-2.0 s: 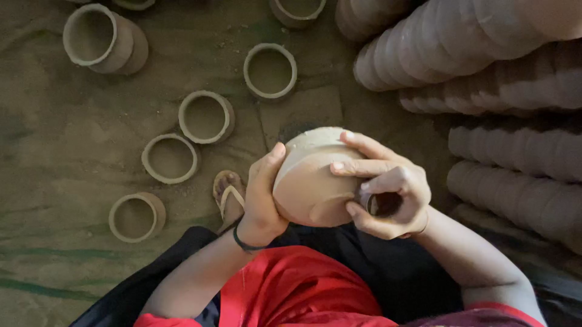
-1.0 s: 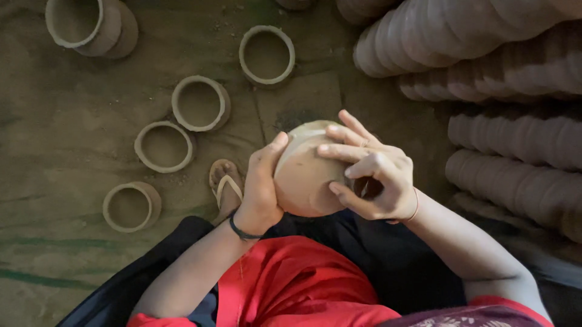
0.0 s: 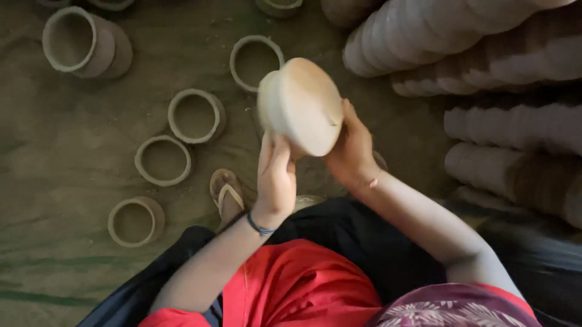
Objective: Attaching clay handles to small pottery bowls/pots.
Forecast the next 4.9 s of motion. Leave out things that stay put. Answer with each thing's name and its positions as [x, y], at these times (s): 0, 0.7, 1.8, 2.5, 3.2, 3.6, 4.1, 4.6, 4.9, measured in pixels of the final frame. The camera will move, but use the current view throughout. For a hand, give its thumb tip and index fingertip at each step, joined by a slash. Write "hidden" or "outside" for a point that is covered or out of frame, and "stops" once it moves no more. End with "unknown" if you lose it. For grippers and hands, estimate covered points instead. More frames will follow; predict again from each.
small clay bowl: [301, 106] [307, 152] [326, 145] [315, 145] [317, 185] [312, 189] [326, 165] [320, 179] [324, 183]
metal ring scraping tool: hidden [377, 177] hidden [388, 167] [375, 218] [382, 200] [391, 179] [364, 202] hidden
left hand: [277, 143]/[288, 129] [255, 135]/[284, 126] [284, 132]/[303, 115] [255, 131]/[293, 119] [285, 152]/[308, 160] [315, 159]/[321, 170] [285, 127]/[310, 131] [298, 144]/[319, 149] [312, 151]/[318, 151]
right hand: [343, 101]/[316, 95] [344, 174]/[356, 153] [354, 92]/[339, 107] [351, 164]/[377, 140] [340, 211]/[359, 202] [317, 223]/[337, 222] [362, 184]/[377, 160] [338, 201]/[346, 190] [328, 195]/[322, 175]

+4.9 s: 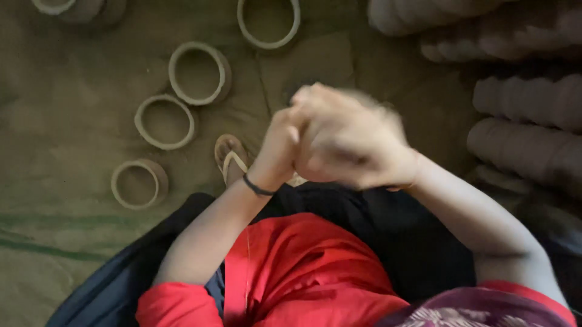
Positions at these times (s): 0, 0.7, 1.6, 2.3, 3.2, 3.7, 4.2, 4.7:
small clay bowl: [329, 145] [321, 88] [341, 113] [346, 133] [428, 119] [338, 113] [336, 96] [375, 121]
metal ring scraping tool: hidden hidden [415, 150] [428, 174] [478, 145] [398, 53] hidden hidden
left hand: [317, 111]/[324, 111] [245, 64]/[282, 53] [258, 103]/[334, 84] [346, 199]/[366, 173] unknown
right hand: [332, 157]/[326, 134] [395, 51]/[364, 42] [380, 157]/[405, 118] [393, 207]/[422, 139] [435, 162]/[479, 93] [389, 65]/[377, 61] [378, 130]/[377, 94] [397, 48]/[366, 31]

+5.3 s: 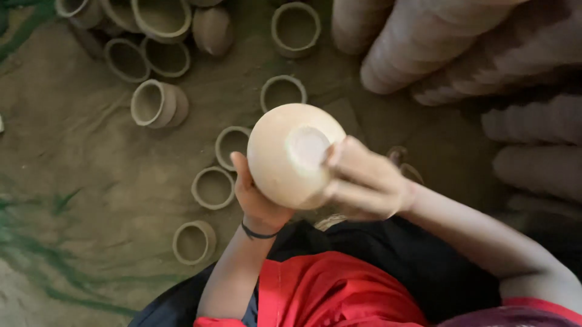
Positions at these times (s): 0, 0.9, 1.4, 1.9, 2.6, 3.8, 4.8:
small clay bowl: [296, 155] [318, 176] [340, 169] [315, 171] [317, 177] [317, 151] [308, 149]
metal ring scraping tool: hidden [374, 210] [358, 198] [341, 186] [338, 204] [370, 149] hidden
left hand: [233, 156]/[278, 132] [312, 218]/[343, 173] [356, 233]/[362, 198] [312, 185]/[324, 200] [316, 193]/[326, 216] [313, 165]/[327, 150] [270, 145]/[311, 138]
right hand: [341, 192]/[333, 177] [347, 227]/[343, 208] [348, 121]/[328, 123] [325, 204]/[321, 146] [320, 215]/[317, 174] [363, 172]/[349, 125] [309, 183]/[318, 143]

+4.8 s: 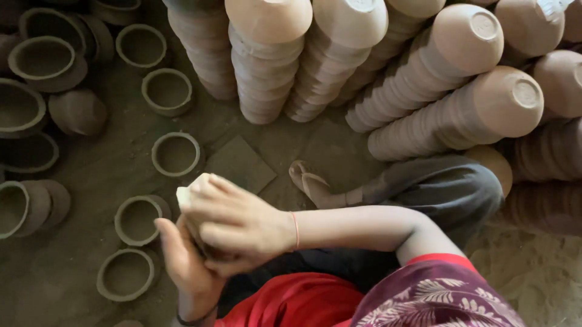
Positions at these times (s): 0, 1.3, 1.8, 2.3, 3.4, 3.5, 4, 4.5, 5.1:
small clay bowl: [200, 213] [220, 211] [207, 213] [222, 211] [218, 215] [217, 214] [276, 216] [256, 208] [243, 223]
metal ring scraping tool: hidden [250, 189] [248, 224] [246, 231] hidden hidden hidden [255, 152] [250, 238]
left hand: [163, 223]/[207, 197] [267, 239]/[243, 202] [267, 236]/[243, 213] [269, 234]/[247, 195] [199, 206]/[219, 197] [195, 207]/[217, 201] [290, 256]/[284, 244] [251, 233]/[255, 239] [231, 227]/[264, 218]
right hand: [207, 247]/[197, 210] [241, 211]/[232, 182] [237, 234]/[229, 211] [236, 241]/[230, 217] [248, 244]/[232, 246] [240, 265]/[215, 258] [239, 176]/[229, 196] [260, 145]/[246, 147] [245, 249]/[223, 222]

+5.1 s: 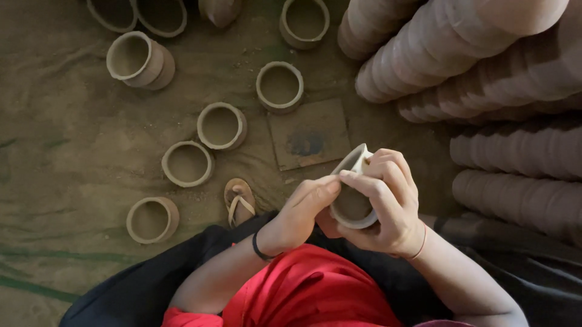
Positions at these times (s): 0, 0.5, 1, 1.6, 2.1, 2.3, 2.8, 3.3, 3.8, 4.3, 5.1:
small clay bowl: [347, 186] [350, 185] [351, 186] [358, 182] [345, 179] [339, 178] [340, 182] [341, 179] [333, 188] [340, 190] [338, 176]
metal ring scraping tool: [354, 203] [360, 198] [358, 201] [379, 133] [377, 142] [374, 176] [358, 194] [406, 164] [384, 195] [385, 187] [379, 187]
left hand: [332, 182]/[359, 192] [320, 176]/[353, 197] [325, 184]/[334, 215] [362, 213]/[359, 209] [323, 191]/[360, 183] [323, 195]/[361, 185] [329, 185]/[347, 201] [361, 234]/[354, 205] [367, 236]/[357, 212] [374, 237]/[364, 216] [370, 220]/[364, 189]
right hand: [334, 210]/[345, 174] [330, 207]/[358, 160] [334, 210]/[354, 166] [390, 129]/[369, 123] [377, 147]/[366, 123] [366, 185]/[363, 139] [343, 211]/[343, 171] [419, 181]/[387, 136] [372, 212]/[361, 168] [377, 213]/[357, 162] [376, 212]/[350, 154]

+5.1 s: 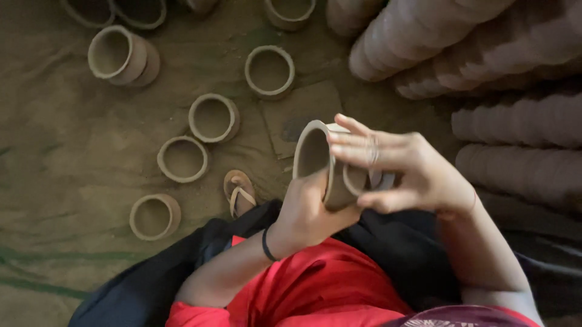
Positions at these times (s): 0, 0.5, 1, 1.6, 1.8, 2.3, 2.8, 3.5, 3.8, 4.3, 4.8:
small clay bowl: [326, 166] [317, 171] [320, 172] [315, 165] [310, 158] [310, 162] [316, 161] [330, 174] [332, 182] [313, 164] [328, 162]
metal ring scraping tool: [367, 175] [366, 179] [369, 174] [353, 172] [343, 176] [346, 172] [330, 185] [329, 247] [365, 133] [350, 191] [364, 204]
left hand: [363, 208]/[354, 177] [363, 207]/[351, 163] [362, 205]/[351, 170] [312, 164]/[335, 141] [311, 178]/[335, 145] [303, 165]/[332, 142] [277, 135]/[326, 129] [284, 140]/[338, 145] [341, 181]/[348, 178] [317, 153]/[339, 152] [316, 169]/[343, 161]
right hand: [365, 202]/[335, 142] [361, 210]/[334, 166] [367, 207]/[334, 160] [345, 201]/[321, 149] [332, 199]/[310, 158] [344, 194]/[317, 152] [325, 206]/[306, 156] [319, 268]/[311, 218] [375, 133]/[346, 123] [329, 202]/[334, 154] [353, 225]/[340, 168]

